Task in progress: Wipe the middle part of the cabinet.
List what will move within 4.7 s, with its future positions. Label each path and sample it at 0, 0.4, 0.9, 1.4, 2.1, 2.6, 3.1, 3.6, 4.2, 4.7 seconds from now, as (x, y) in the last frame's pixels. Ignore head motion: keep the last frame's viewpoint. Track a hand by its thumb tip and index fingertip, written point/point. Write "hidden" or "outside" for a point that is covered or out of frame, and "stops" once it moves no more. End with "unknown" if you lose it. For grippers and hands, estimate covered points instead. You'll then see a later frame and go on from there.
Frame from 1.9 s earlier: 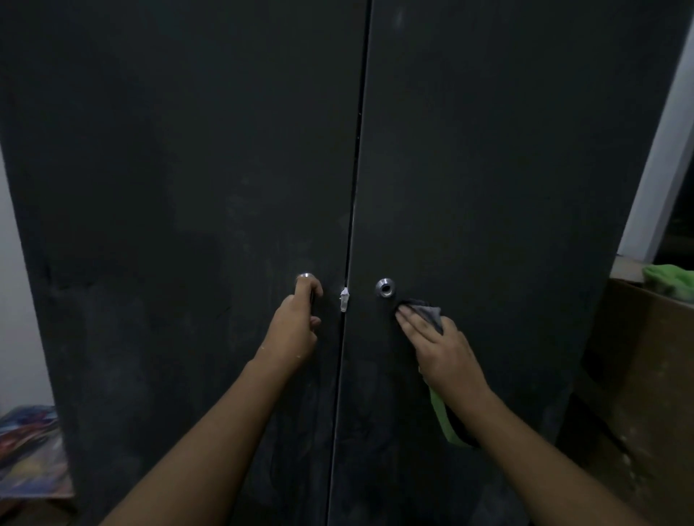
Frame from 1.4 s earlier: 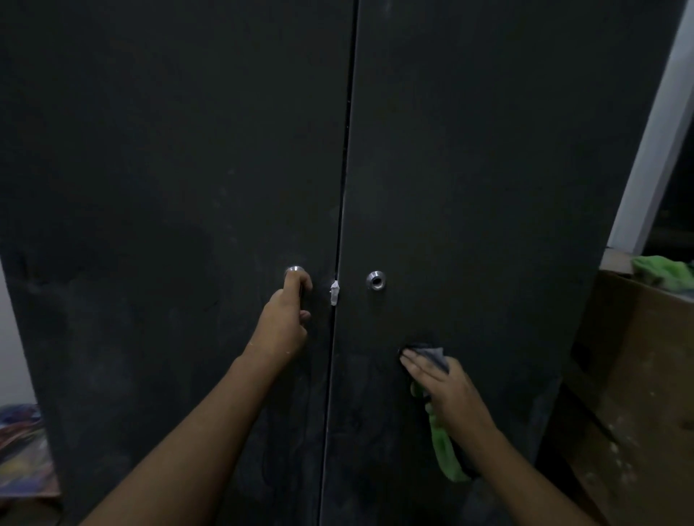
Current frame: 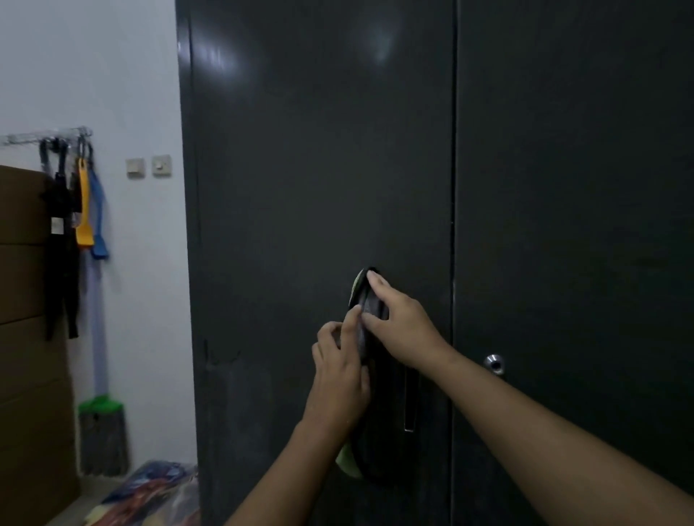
green and grey cleaning cloth: (370, 347) (309, 263) (359, 265) (402, 270) (433, 319) (433, 312) (281, 297) (312, 291) (230, 365) (249, 432)
left hand: (360, 360)/(360, 304) (284, 263)/(295, 225) (382, 262)/(372, 233) (411, 272)/(410, 257) (433, 330)/(441, 309) (424, 325)/(438, 296) (282, 305)/(275, 265) (323, 305)/(316, 281) (221, 364)/(219, 340) (245, 420)/(248, 393)
right hand: (365, 312)/(369, 268) (418, 246)/(396, 211) (467, 246)/(465, 205) (479, 257)/(494, 216) (477, 277)/(489, 231) (475, 284)/(488, 240) (419, 323)/(407, 296) (366, 347)/(369, 305) (362, 351)/(356, 308) (358, 357)/(355, 308)

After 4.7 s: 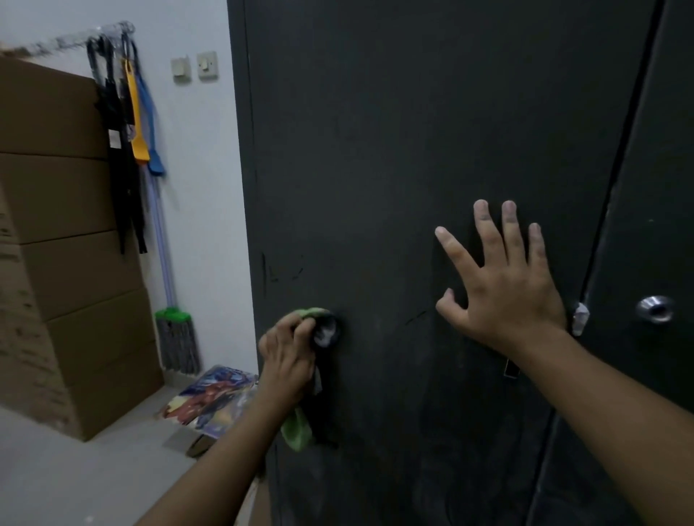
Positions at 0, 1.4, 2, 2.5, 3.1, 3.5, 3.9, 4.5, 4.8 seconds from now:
green and grey cleaning cloth: (312, 358) (383, 350) (410, 326) (428, 385) (468, 329) (470, 402) (556, 461) (640, 329) (589, 316)
left hand: (308, 345)/(310, 317) (386, 363)/(388, 332) (416, 327)/(421, 300) (447, 398)/(468, 379) (462, 301)/(475, 273) (487, 403)/(494, 374) (602, 453)/(554, 413) (605, 319)/(605, 272) (536, 311)/(536, 286)
right hand: (451, 288)/(451, 225) (446, 297)/(450, 231) (443, 295)/(446, 234) (502, 314)/(467, 266) (611, 366)/(666, 291) (633, 376)/(665, 293) (649, 401)/(683, 304) (665, 326)/(647, 270) (578, 329)/(546, 288)

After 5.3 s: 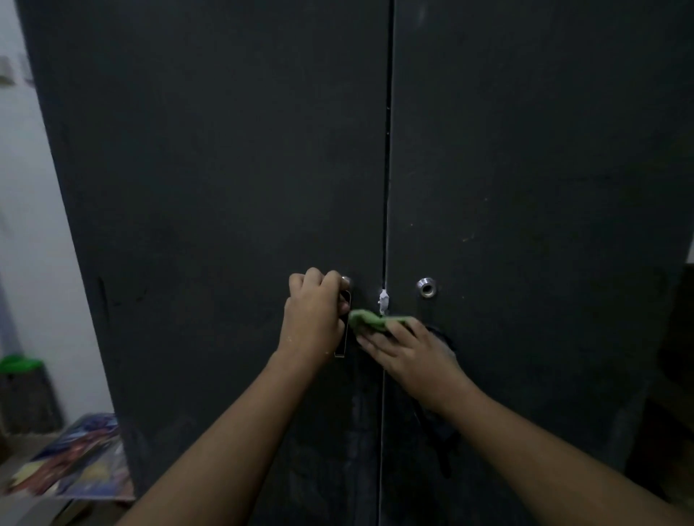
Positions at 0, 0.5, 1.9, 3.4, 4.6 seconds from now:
green and grey cleaning cloth: (396, 336) (393, 337) (408, 335) (492, 220) (458, 291)
left hand: (341, 299)/(344, 280) (346, 304)/(348, 279) (338, 315)/(343, 284) (353, 329)/(357, 283) (352, 335)/(359, 284)
right hand: (390, 358)/(363, 332) (396, 354)/(367, 324) (415, 356)/(386, 333) (473, 213)/(474, 174) (454, 276)/(454, 244)

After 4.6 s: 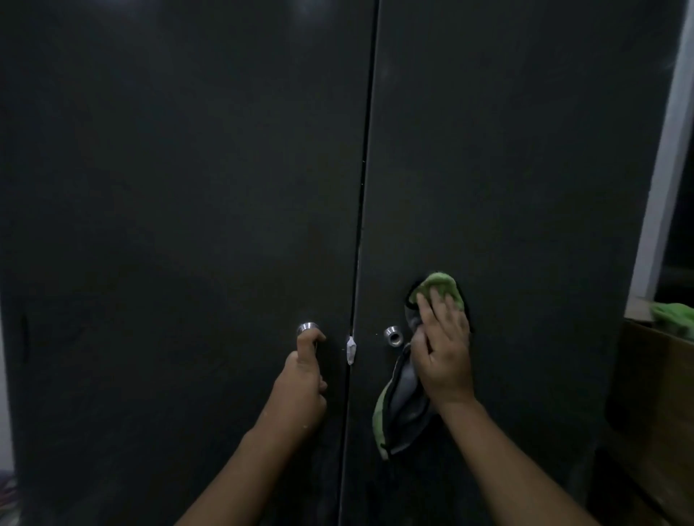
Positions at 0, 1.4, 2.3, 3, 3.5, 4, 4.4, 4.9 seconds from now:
green and grey cleaning cloth: (425, 342) (547, 366) (534, 506) (570, 482) (570, 503) outside outside (469, 465)
left hand: (316, 386)/(326, 332) (389, 382)/(412, 346) (450, 423)/(461, 389) (480, 452)/(476, 419) (481, 450)/(477, 417) (485, 441)/(499, 399) (482, 445)/(497, 403) (388, 431)/(404, 395)
right hand: (421, 326)/(421, 294) (573, 327)/(593, 299) (537, 470)/(560, 452) (574, 463)/(591, 440) (561, 496)/(583, 475) (554, 498)/(569, 477) (442, 507)/(434, 487) (459, 457)/(472, 428)

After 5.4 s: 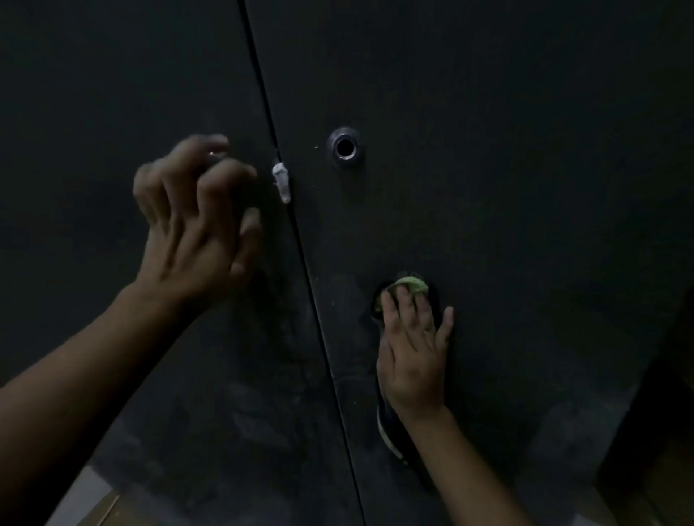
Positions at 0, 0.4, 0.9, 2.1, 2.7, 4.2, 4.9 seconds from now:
green and grey cleaning cloth: (401, 320) (348, 345) (325, 336) (371, 264) (317, 286) (288, 235) (336, 331)
left hand: (249, 206)/(234, 164) (229, 209)/(230, 157) (226, 204)/(228, 168) (234, 197)/(235, 184) (233, 195)/(237, 188) (213, 217)/(208, 189) (212, 225)/(223, 188)
right hand: (388, 324)/(390, 287) (335, 348)/(313, 318) (317, 345)/(283, 312) (355, 228)/(312, 196) (321, 240)/(307, 182) (271, 263)/(269, 196) (339, 336)/(297, 281)

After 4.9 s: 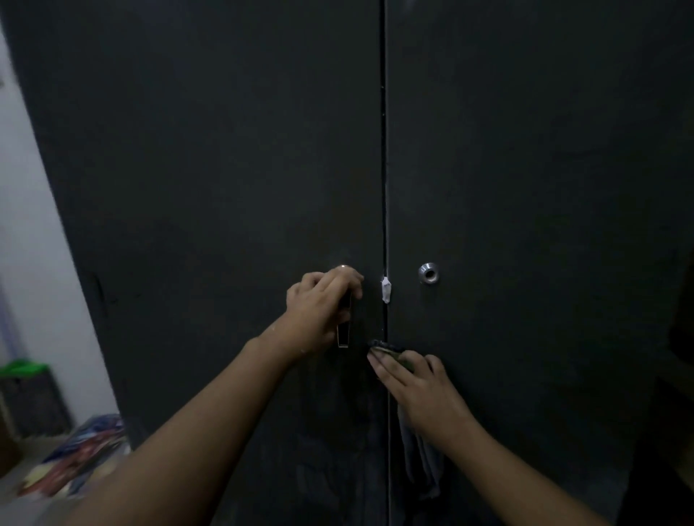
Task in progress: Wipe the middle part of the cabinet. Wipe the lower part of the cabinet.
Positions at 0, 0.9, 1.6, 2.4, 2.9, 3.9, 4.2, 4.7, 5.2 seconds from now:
green and grey cleaning cloth: (407, 396) (306, 463) (242, 483) (187, 488) (165, 476) (182, 484) outside outside outside
left hand: (345, 315)/(361, 295) (198, 413)/(187, 372) (142, 436)/(117, 414) (117, 458)/(130, 438) (104, 472)/(136, 449) (143, 483)/(152, 472) (139, 512)/(151, 499) (133, 508)/(151, 496) (128, 506)/(148, 495)
right hand: (408, 400)/(377, 355) (309, 455)/(281, 433) (245, 466)/(206, 438) (173, 458)/(143, 436) (165, 440)/(138, 415) (163, 456)/(135, 440) (169, 511)/(136, 494) outside/(140, 517) outside

